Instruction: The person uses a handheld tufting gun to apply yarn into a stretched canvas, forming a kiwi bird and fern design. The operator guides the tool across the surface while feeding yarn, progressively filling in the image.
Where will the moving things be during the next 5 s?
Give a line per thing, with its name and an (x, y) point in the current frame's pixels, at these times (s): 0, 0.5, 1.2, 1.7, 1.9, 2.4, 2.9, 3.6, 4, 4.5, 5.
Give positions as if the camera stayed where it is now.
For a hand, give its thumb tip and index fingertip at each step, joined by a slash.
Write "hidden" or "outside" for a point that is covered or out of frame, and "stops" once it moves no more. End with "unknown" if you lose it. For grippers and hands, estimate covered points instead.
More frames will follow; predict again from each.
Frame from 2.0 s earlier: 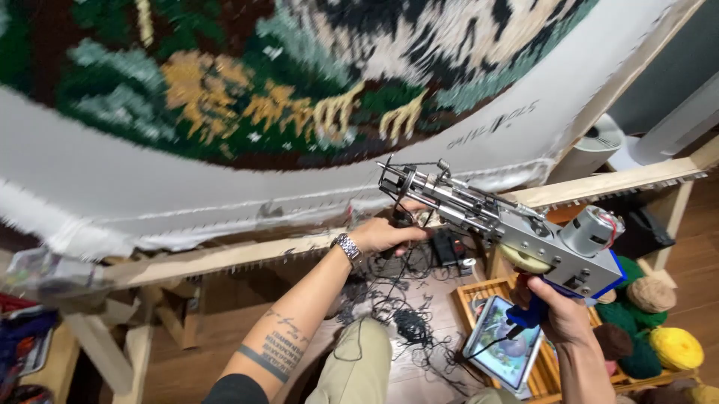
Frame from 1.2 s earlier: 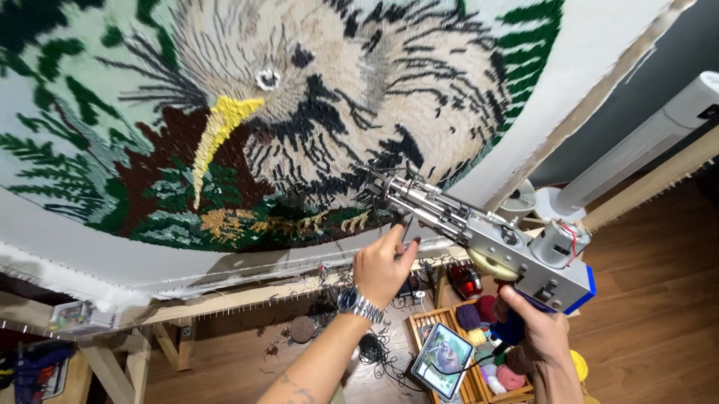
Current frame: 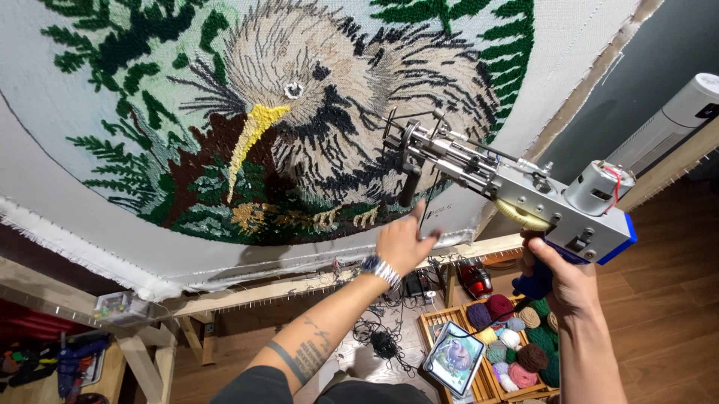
silver and blue tufting gun: (526, 199) (529, 194) (526, 199) (530, 200) (531, 202) (537, 204) (550, 191) (576, 182) (572, 173) (554, 173) (571, 178)
black yarn strand: (425, 215) (437, 223) (429, 199) (445, 213) (442, 226) (444, 227) (430, 214) (444, 193) (436, 191) (428, 196) (436, 194)
left hand: (440, 232)/(422, 232) (435, 235)/(428, 261) (430, 205)/(426, 186) (445, 224)/(430, 251) (441, 245)/(427, 261) (441, 249)/(440, 249) (451, 179)/(454, 175) (469, 159)/(473, 151) (452, 148)/(465, 139) (467, 142)/(466, 144) (471, 143)/(469, 146)
right hand: (531, 242)/(537, 230) (530, 240)/(538, 229) (529, 244)/(535, 241) (534, 245)/(539, 236) (535, 249)/(543, 239) (542, 250)/(548, 244) (554, 238)/(565, 235) (613, 253)/(575, 234) (612, 249)/(565, 225) (545, 248)/(560, 248) (561, 251)/(568, 246)

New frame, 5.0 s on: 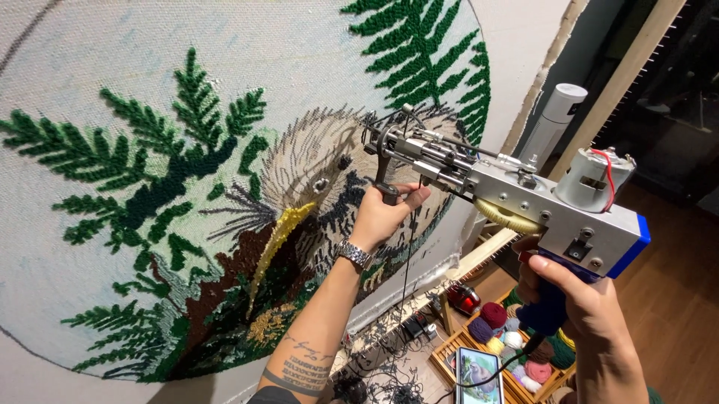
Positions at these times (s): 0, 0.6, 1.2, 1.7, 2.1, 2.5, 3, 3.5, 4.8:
silver and blue tufting gun: (512, 199) (488, 187) (492, 187) (509, 194) (502, 190) (523, 209) (547, 210) (524, 193) (519, 184)
black yarn strand: (410, 241) (401, 224) (406, 219) (411, 229) (402, 228) (406, 237) (428, 230) (415, 226) (410, 217)
left hand: (426, 191)/(420, 193) (411, 175)/(409, 177) (413, 178)/(410, 183) (413, 197)/(412, 191) (406, 192)/(408, 188) (432, 197)/(422, 177) (445, 198)/(448, 202) (434, 193)/(434, 199) (433, 179)/(428, 169)
right hand: (534, 258)/(534, 251) (501, 250)/(507, 257) (503, 247)/(501, 256) (525, 261)/(531, 277) (517, 257)/(499, 262) (539, 276)/(525, 276) (563, 282)/(544, 279) (538, 262)/(525, 259) (528, 253)/(530, 259)

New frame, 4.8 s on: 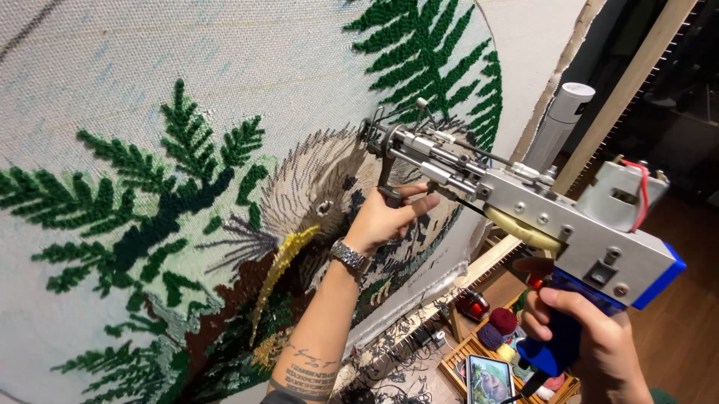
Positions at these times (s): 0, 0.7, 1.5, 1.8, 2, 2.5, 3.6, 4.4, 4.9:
silver and blue tufting gun: (530, 210) (545, 229) (563, 229) (559, 231) (556, 232) (553, 230) (514, 234) (496, 222) (495, 225)
black yarn strand: (409, 252) (430, 253) (430, 253) (430, 253) (430, 253) (430, 253) (399, 275) (393, 270) (395, 257)
left hand: (434, 204)/(429, 189) (328, 149)/(358, 150) (334, 146)/(328, 136) (344, 139)/(334, 127) (330, 135)/(334, 126) (331, 145)/(329, 139) (406, 236)/(410, 233) (397, 226)/(403, 219) (394, 220)/(396, 217)
right hand: (544, 290)/(546, 296) (556, 303)/(524, 272) (578, 310)/(546, 278) (574, 310)/(539, 278) (571, 308)/(551, 308) (571, 309)/(540, 282) (535, 311)/(531, 311) (513, 303)/(521, 313) (509, 305)/(478, 295)

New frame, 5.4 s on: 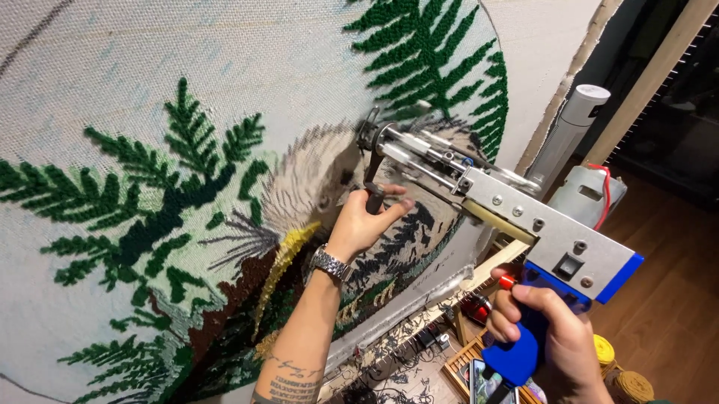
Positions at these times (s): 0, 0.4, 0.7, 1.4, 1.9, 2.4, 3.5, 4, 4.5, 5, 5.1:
silver and blue tufting gun: (506, 208) (520, 224) (534, 232) (541, 229) (533, 235) (523, 231) (480, 223) (484, 218) (496, 211) stops
black yarn strand: (402, 249) (415, 258) (417, 255) (417, 256) (414, 263) (413, 263) (382, 257) (383, 251) (391, 246) (382, 240) (410, 248)
left hand: (412, 201)/(409, 195) (424, 206)/(425, 204) (429, 209)/(430, 209) (330, 152)/(333, 154) (414, 240)/(425, 225) (421, 242)/(421, 242) (403, 212)/(409, 204) (399, 213)/(398, 197) (397, 218)/(376, 234) (376, 198)/(392, 196) (374, 197)/(390, 198)
right hand: (517, 289)/(491, 279) (532, 304)/(539, 324) (551, 316)/(541, 314) (554, 311)/(520, 281) (556, 315)/(524, 294) (550, 313)/(528, 305) (505, 311)/(501, 302) (499, 293)/(506, 301) (515, 294)/(522, 301) (508, 295)/(514, 299) (511, 292)/(482, 284)

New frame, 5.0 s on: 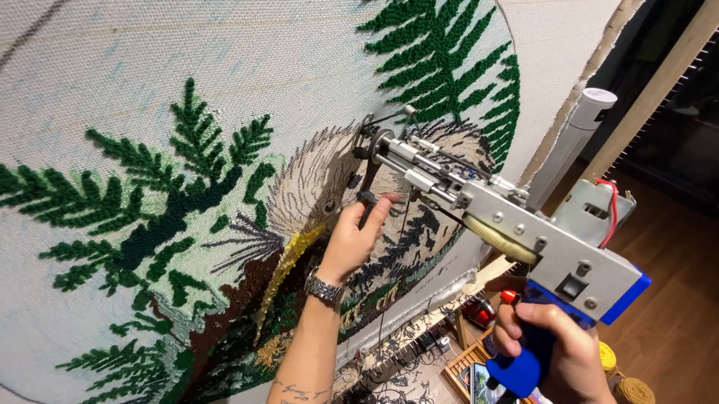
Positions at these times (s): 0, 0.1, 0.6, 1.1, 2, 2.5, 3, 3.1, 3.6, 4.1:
silver and blue tufting gun: (506, 222) (508, 221) (506, 212) (493, 231) (535, 226) (533, 223) (539, 227) (538, 225) (533, 227) (529, 235)
black yarn strand: (397, 252) (427, 263) stops
left hand: (385, 205)/(400, 202) (383, 204)/(398, 205) (382, 200)/(397, 202) (381, 202)/(390, 213) (400, 212)/(379, 236) (398, 207)/(376, 232) (401, 213)/(379, 239) (402, 211)/(388, 235) (400, 209)/(400, 221) (398, 209)/(395, 225)
right hand: (521, 309)/(527, 312) (524, 305)/(492, 295) (521, 301)/(493, 289) (504, 315)/(494, 275) (548, 313)/(509, 298) (547, 313)/(517, 297) (556, 319)/(521, 302) (552, 316)/(521, 300) (544, 319)/(552, 335) (539, 327)/(547, 319)

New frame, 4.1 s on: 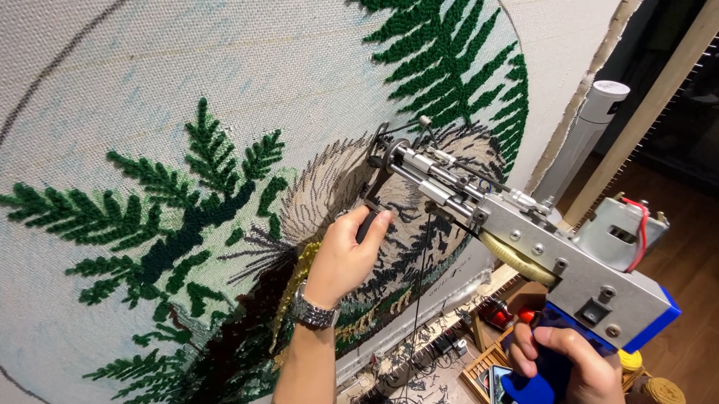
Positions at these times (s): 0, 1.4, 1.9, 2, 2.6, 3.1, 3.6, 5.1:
silver and blue tufting gun: (526, 236) (513, 233) (515, 231) (515, 231) (519, 232) (523, 231) (557, 247) (521, 216)
left hand: (390, 214)/(390, 230) (381, 209)/(358, 196) (379, 207)/(359, 196) (379, 206)/(361, 198) (382, 206)/(361, 237) (400, 216)/(387, 230) (450, 224)/(459, 222) (429, 224)/(431, 227)
right hand: (540, 331)/(549, 323) (524, 325)/(532, 337) (528, 325)/(494, 306) (528, 325)/(499, 313) (533, 326)/(497, 308) (536, 321)/(521, 322) (572, 334)/(534, 297) (555, 303)/(565, 290)

